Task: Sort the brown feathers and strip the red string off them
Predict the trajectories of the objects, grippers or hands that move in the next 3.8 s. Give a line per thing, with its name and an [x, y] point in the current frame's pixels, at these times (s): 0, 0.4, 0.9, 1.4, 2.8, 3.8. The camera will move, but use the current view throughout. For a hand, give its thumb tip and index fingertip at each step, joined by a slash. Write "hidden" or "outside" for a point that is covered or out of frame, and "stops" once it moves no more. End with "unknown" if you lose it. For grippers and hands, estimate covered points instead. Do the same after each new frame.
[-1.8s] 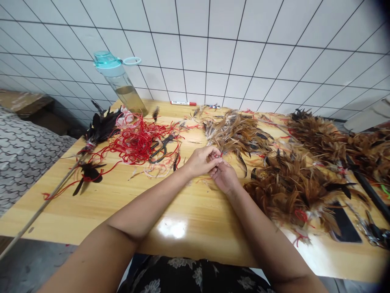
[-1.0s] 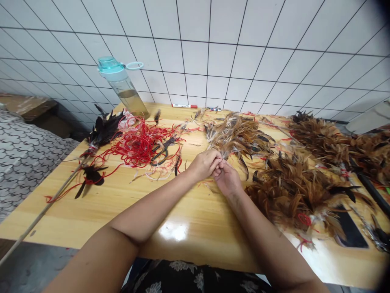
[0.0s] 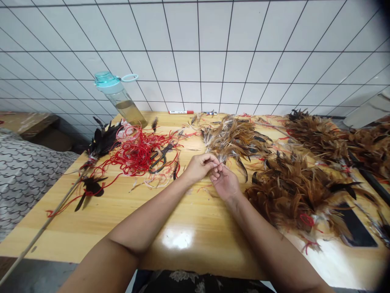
small brown feather bunch: [225, 151] [224, 151] [224, 150] [222, 151] [223, 151] [217, 149]
right hand: [218, 164]/[222, 170] [216, 164]/[219, 170] [217, 162]/[219, 168] [210, 164]/[213, 170] [219, 162]/[221, 169] [216, 166]/[214, 167]

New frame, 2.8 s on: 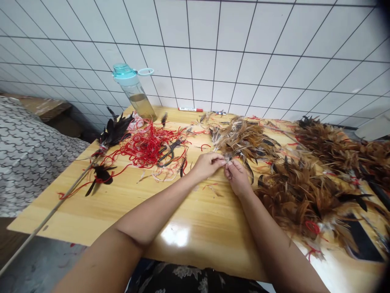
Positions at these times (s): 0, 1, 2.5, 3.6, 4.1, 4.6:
small brown feather bunch: [232, 151] [226, 149] [227, 149] [227, 162] [224, 159] [225, 158]
left hand: [224, 162]/[225, 163] [225, 158]/[222, 162] [224, 159]/[220, 162] [231, 168]/[231, 162] stops

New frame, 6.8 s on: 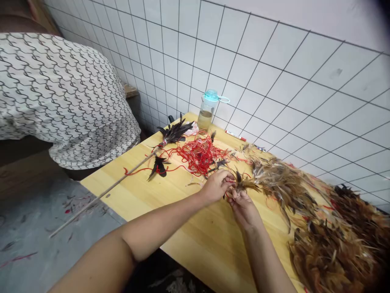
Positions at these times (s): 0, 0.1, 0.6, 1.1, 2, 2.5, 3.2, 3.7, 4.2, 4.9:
small brown feather bunch: [243, 184] [243, 184] [248, 185] [250, 182] [254, 182] [251, 182] [264, 181] [262, 180] [252, 180] [255, 181]
left hand: [230, 184]/[234, 182] [230, 187]/[235, 184] [237, 197]/[241, 193] [223, 161]/[226, 161] [235, 166]/[229, 166] [225, 169]/[227, 170] [234, 160]/[235, 162] [230, 167]/[232, 168] [238, 181]/[237, 181] [245, 190]/[243, 188]
right hand: [235, 193]/[237, 196] [235, 192]/[236, 196] [240, 191]/[241, 196] [243, 190]/[243, 192] [246, 190]/[247, 192] [246, 189]/[245, 194] [254, 186]/[253, 191] [254, 187]/[252, 193] unknown

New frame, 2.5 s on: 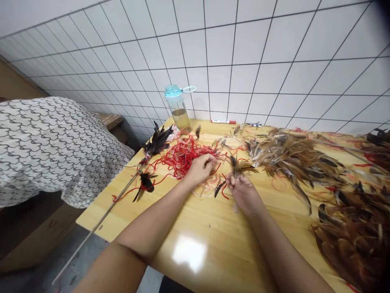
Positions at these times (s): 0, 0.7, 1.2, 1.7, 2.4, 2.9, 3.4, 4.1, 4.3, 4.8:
small brown feather bunch: [239, 168] [257, 161] [254, 162] [243, 165] [245, 165] [243, 167] [233, 169] [246, 165] stops
left hand: [212, 162]/[216, 163] [223, 148]/[225, 150] [221, 158]/[225, 158] [228, 171]/[228, 171] [236, 179]/[234, 178] [232, 178]/[231, 175] [230, 179]/[229, 179] unknown
right hand: [234, 179]/[238, 183] [247, 172]/[249, 177] [246, 172]/[247, 179] unknown

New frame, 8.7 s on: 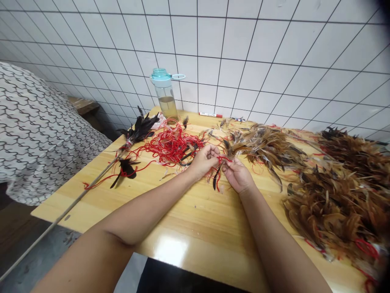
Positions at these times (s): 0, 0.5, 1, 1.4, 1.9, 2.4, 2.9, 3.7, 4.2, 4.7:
small brown feather bunch: [232, 149] [231, 150] [232, 149] [229, 149] [230, 150] [231, 149] [232, 150] [223, 152] [224, 151] [214, 160]
left hand: [218, 161]/[217, 155] [217, 159]/[220, 158] [220, 158]/[217, 157] [218, 164]/[218, 162] [223, 162]/[221, 159] [219, 159]/[215, 160] [216, 157]/[215, 158] [222, 165]/[217, 168] [227, 168]/[225, 171] [216, 159]/[215, 161]
right hand: [225, 161]/[229, 157] [224, 161]/[229, 159] [226, 160]/[228, 156] [222, 162]/[228, 163] [224, 161]/[229, 163] [224, 162]/[230, 162] [226, 161]/[231, 161] [224, 158]/[225, 164] [227, 164]/[223, 166] [220, 161]/[222, 169]

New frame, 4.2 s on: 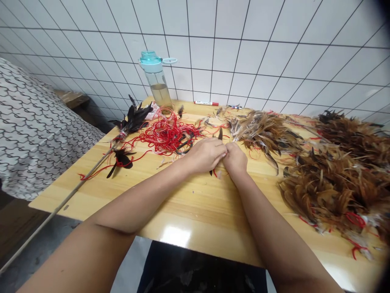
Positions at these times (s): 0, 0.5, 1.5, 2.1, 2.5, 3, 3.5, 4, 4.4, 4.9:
small brown feather bunch: [221, 137] [211, 146] [212, 145] [226, 133] [226, 134] [225, 133] [227, 135] [229, 135] stops
left hand: [224, 153]/[222, 157] [213, 145]/[212, 147] [215, 147]/[215, 147] [222, 153]/[223, 155] [221, 148]/[222, 148] [215, 148]/[224, 150] [217, 148]/[222, 150] [218, 150]/[222, 149] stops
right hand: [225, 150]/[221, 152] [217, 146]/[219, 154] [219, 147]/[222, 153] [220, 150]/[224, 149] [217, 152]/[220, 151] [215, 152]/[218, 151] [217, 153]/[218, 155] stops

